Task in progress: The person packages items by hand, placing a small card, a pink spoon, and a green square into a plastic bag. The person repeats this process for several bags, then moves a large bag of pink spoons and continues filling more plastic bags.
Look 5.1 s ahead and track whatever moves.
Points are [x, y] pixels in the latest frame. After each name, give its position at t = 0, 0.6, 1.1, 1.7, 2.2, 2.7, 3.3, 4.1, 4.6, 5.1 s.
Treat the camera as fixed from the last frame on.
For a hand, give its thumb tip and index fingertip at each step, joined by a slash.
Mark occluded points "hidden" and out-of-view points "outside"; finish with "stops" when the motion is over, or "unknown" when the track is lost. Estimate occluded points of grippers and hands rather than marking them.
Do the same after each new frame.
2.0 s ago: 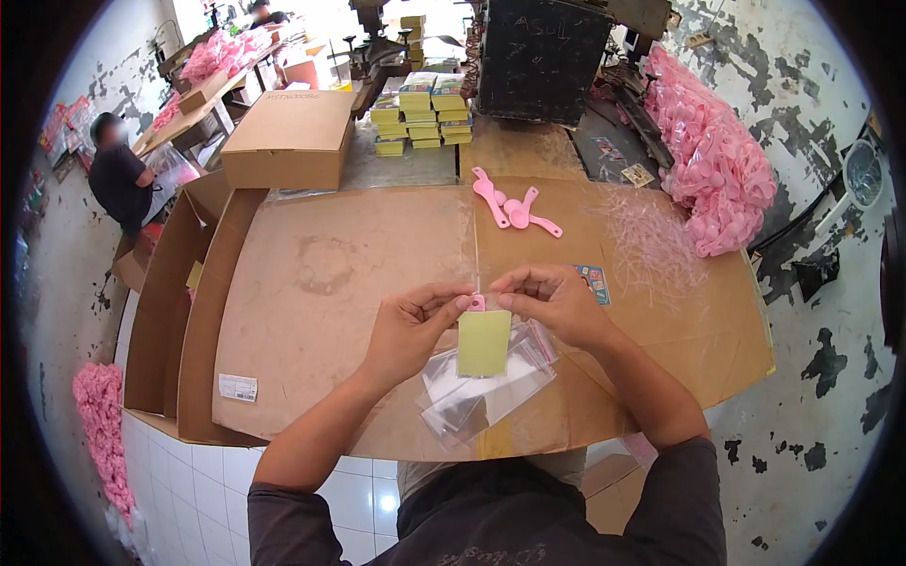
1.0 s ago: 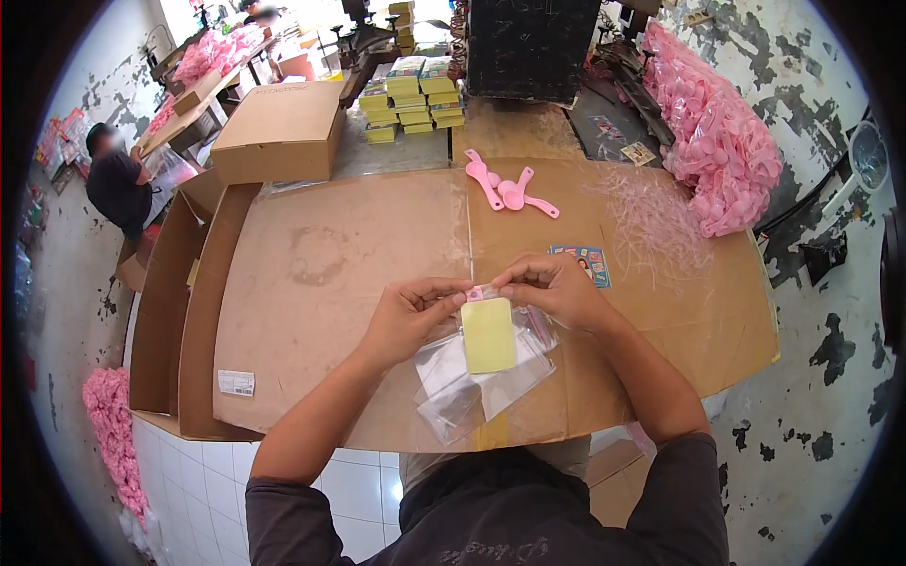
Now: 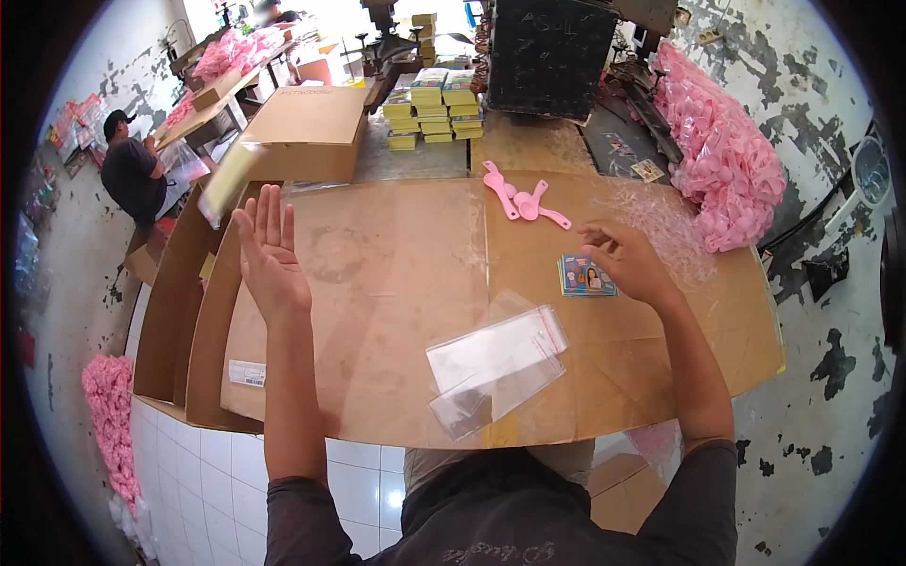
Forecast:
clear plastic bag: [495, 323] [488, 338] [478, 316] [480, 346] [485, 345] [480, 328] [479, 346] [481, 350] [482, 352] [485, 335]
blue picture card with green back: [586, 276] [586, 269] [549, 289] [535, 299] [489, 335] [477, 323] [476, 342] [477, 348] [476, 361] [471, 346]
pink plastic spoon: [546, 214] [546, 214] [546, 214] [546, 214] [546, 214] [547, 223] [509, 293] [506, 290] [476, 350] [487, 342]
left hand: [249, 209]/[261, 191] [489, 334]/[483, 311] [490, 307]/[474, 254] [500, 320]/[491, 271] [498, 321]/[497, 278] [485, 304]/[487, 280] [493, 311]/[498, 293] [493, 314]/[502, 301] [489, 316]/[506, 299] [475, 310]/[498, 281]
right hand: [589, 252]/[584, 233] [595, 272]/[594, 256] [564, 300]/[558, 276] [554, 303]/[545, 263] [531, 291]/[524, 285] [572, 210]/[570, 203] [531, 264]/[513, 237] [517, 252]/[496, 222] [514, 312]/[479, 278] [497, 310]/[486, 302]

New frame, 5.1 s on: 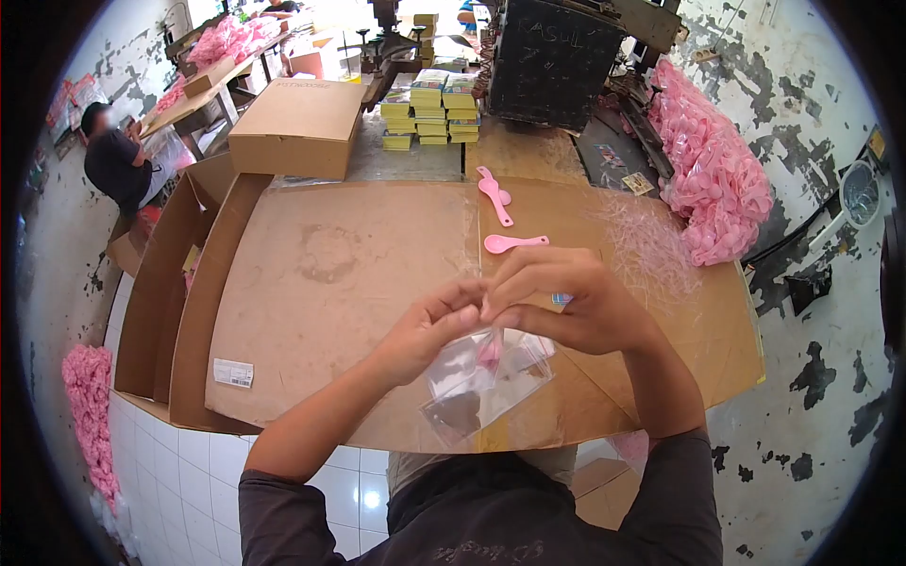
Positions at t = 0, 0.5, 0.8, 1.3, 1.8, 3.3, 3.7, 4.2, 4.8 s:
clear plastic bag: [484, 342] [479, 333] [473, 342] [472, 345] [473, 324] [502, 334] [502, 335] [496, 320] [319, 200]
blue picture card with green back: [479, 354] [479, 335] [474, 346] [473, 348] [473, 327] [502, 331] [503, 333] [496, 317] [313, 196]
pink plastic spoon: [490, 350] hidden hidden hidden [472, 358] [502, 365] [502, 368] [499, 357] [346, 223]
left hand: [477, 317]/[497, 289] [474, 308]/[481, 270] [470, 309]/[474, 273] [476, 318]/[477, 275] [462, 289]/[465, 254] [469, 310]/[488, 299] [477, 308]/[488, 298] [466, 299]/[477, 276] [280, 212]/[292, 197]
right hand: [503, 319]/[493, 311] [510, 271]/[511, 257] [495, 292]/[492, 275] [494, 270]/[497, 256] [665, 226]/[662, 207] [527, 300]/[515, 296] [525, 304]/[515, 297] [516, 317]/[504, 287] [581, 259]/[575, 243]

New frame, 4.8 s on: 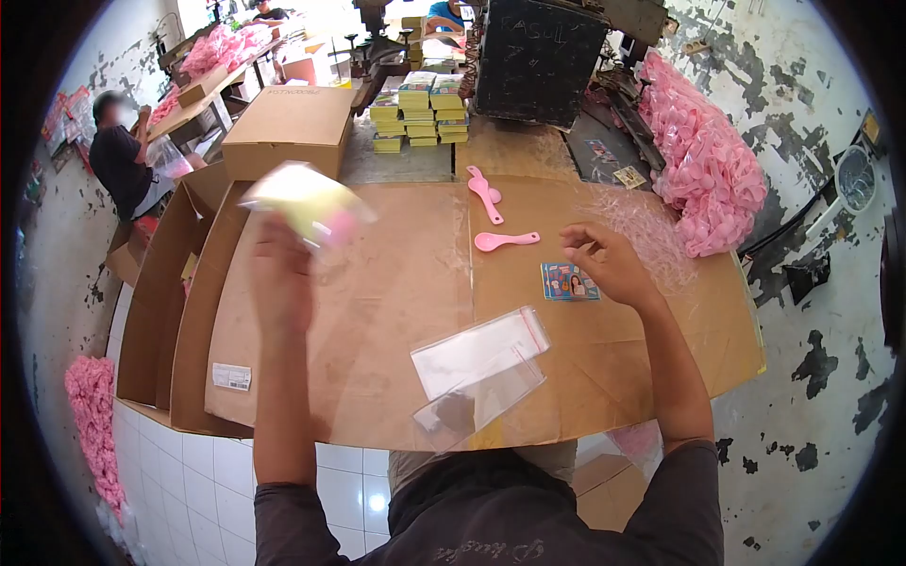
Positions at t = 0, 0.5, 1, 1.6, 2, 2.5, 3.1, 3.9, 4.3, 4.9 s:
clear plastic bag: [474, 354] [474, 354] [482, 347] [471, 330] [466, 347] [470, 350] [465, 330] [467, 345] [463, 346] [484, 316]
blue picture card with green back: [569, 282] [571, 273] [568, 277] [524, 318] [538, 270] [505, 298] [458, 322] [465, 340] [453, 353] [463, 306]
pink plastic spoon: [504, 241] [504, 241] [504, 241] [504, 241] [504, 241] [504, 241] [498, 246] [488, 314] [467, 335] [463, 358]
left hand: [271, 216]/[282, 201] [456, 313]/[449, 292] [480, 332]/[477, 320] [463, 302]/[468, 280] [477, 315]/[466, 270] [482, 326]/[481, 287] [466, 302]/[460, 267] [476, 309]/[480, 286] [469, 313]/[483, 293] [473, 314]/[474, 267]
right hand: [571, 253]/[564, 237] [579, 275]/[579, 259] [565, 282]/[562, 269] [536, 322]/[523, 315] [552, 282]/[545, 254] [511, 295]/[507, 267] [514, 251]/[507, 236] [503, 292]/[473, 265] [506, 300]/[484, 288] [505, 274]/[494, 263]

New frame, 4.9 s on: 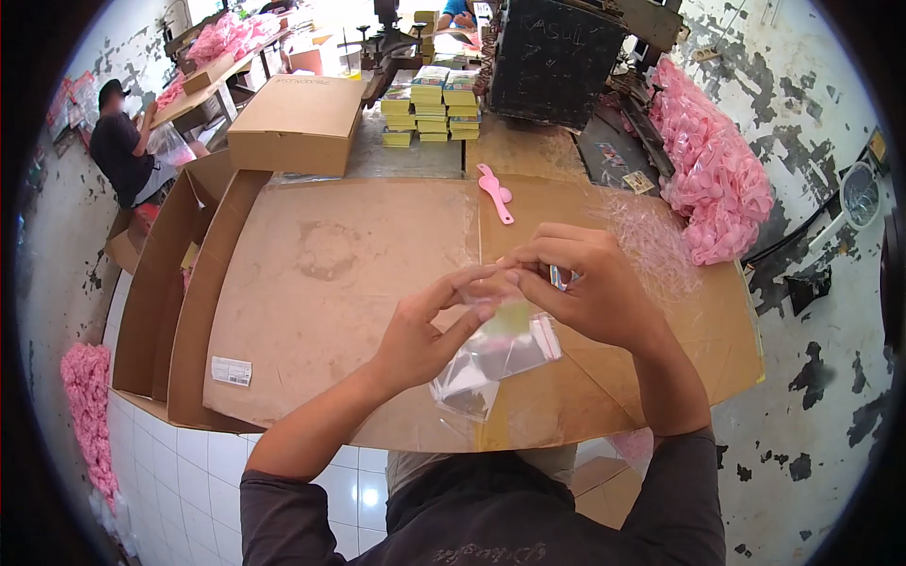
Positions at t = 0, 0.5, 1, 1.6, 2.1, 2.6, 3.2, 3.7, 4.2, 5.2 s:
clear plastic bag: [498, 318] [481, 356] [484, 353] [477, 352] [478, 358] [481, 322] [494, 321] [499, 325] [500, 328] [492, 321]
blue picture card with green back: [507, 317] [483, 357] [487, 356] [478, 352] [479, 360] [481, 322] [494, 318] [499, 322] [500, 325] [493, 317]
pink plastic spoon: [476, 360] [472, 382] [473, 390] [466, 391] [463, 393] [483, 357] [495, 349] [499, 361] stops
left hand: [487, 316]/[489, 269] [482, 321]/[477, 274] [488, 329]/[491, 279] [477, 320]/[478, 274] [484, 327]/[482, 283] [466, 290]/[466, 258] [476, 293]/[479, 266] [475, 296]/[481, 284] [470, 305]/[481, 292] [464, 294]/[473, 278]
right hand: [524, 278]/[513, 266] [490, 290]/[487, 274] [517, 291]/[517, 276] [525, 269]/[526, 257] [495, 290]/[496, 277] [666, 221]/[668, 197] [513, 298]/[500, 281] [520, 290]/[511, 284] [525, 296]/[513, 290] [511, 319]/[498, 286]

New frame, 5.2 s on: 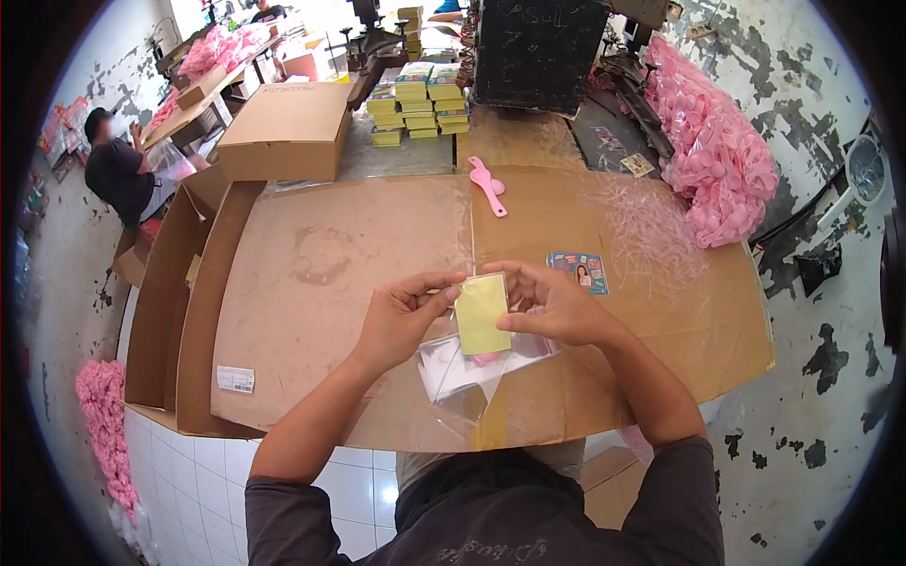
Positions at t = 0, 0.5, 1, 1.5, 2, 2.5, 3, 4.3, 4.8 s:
clear plastic bag: [483, 318] [386, 233] hidden hidden hidden hidden hidden hidden hidden
blue picture card with green back: [483, 314] [381, 227] hidden hidden hidden hidden hidden hidden hidden
pink plastic spoon: [484, 358] [417, 274] hidden hidden hidden hidden hidden hidden hidden
clear plastic bag: hidden [487, 352] [485, 352] [471, 342] [466, 320] [467, 340] [466, 349] [445, 302] [449, 314]
blue picture card with green back: [578, 272] [578, 272] [578, 271] [533, 312] [513, 340] [534, 278] [485, 300] [402, 303] [423, 315]
pink plastic spoon: [487, 190] [487, 190] [487, 190] [487, 190] [487, 190] [487, 190] [487, 190] [480, 195] [490, 267]
left hand: [452, 293]/[462, 275] [354, 241]/[361, 225] [474, 314]/[459, 296] [480, 315]/[475, 297] [455, 293]/[454, 269] [475, 314]/[466, 271] [477, 324]/[475, 277] [436, 275]/[440, 266] [450, 291]/[453, 274]
right hand: [501, 316]/[487, 282] [556, 252]/[553, 229] [588, 269]/[590, 252] [544, 316]/[539, 301] [520, 334]/[509, 321] [551, 273]/[545, 257] [519, 283]/[515, 267] [499, 206]/[497, 195] [530, 264]/[509, 254]

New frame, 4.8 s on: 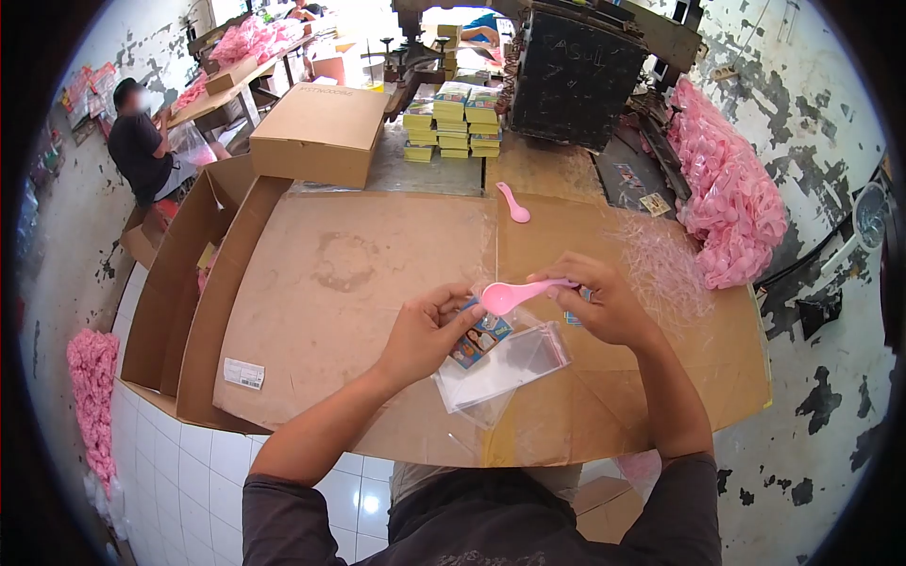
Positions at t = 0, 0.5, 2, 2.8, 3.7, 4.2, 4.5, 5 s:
clear plastic bag: [474, 334] [474, 351] [485, 366] [482, 357] [485, 354] [495, 346] [494, 342] [500, 350]
blue picture card with green back: [476, 334] [474, 353] [488, 367] [485, 355] [487, 353] [496, 345] [494, 339] [501, 345]
pink plastic spoon: [521, 293] [523, 310] [460, 411] [472, 389] [485, 385] [490, 376] [493, 371] [501, 380]
left hand: [478, 312]/[481, 296] [485, 315]/[494, 305] [484, 320]/[492, 290] [483, 318]/[488, 294] [479, 310]/[485, 302] [487, 316]/[497, 302] [483, 309]/[491, 299] [488, 318]/[498, 307]
right hand: [557, 293]/[539, 282] [559, 302]/[543, 292] [522, 290]/[521, 270] [686, 244]/[684, 243] [665, 244]/[667, 229] [665, 229]/[654, 216] [660, 227]/[614, 225] [523, 320]/[514, 313]

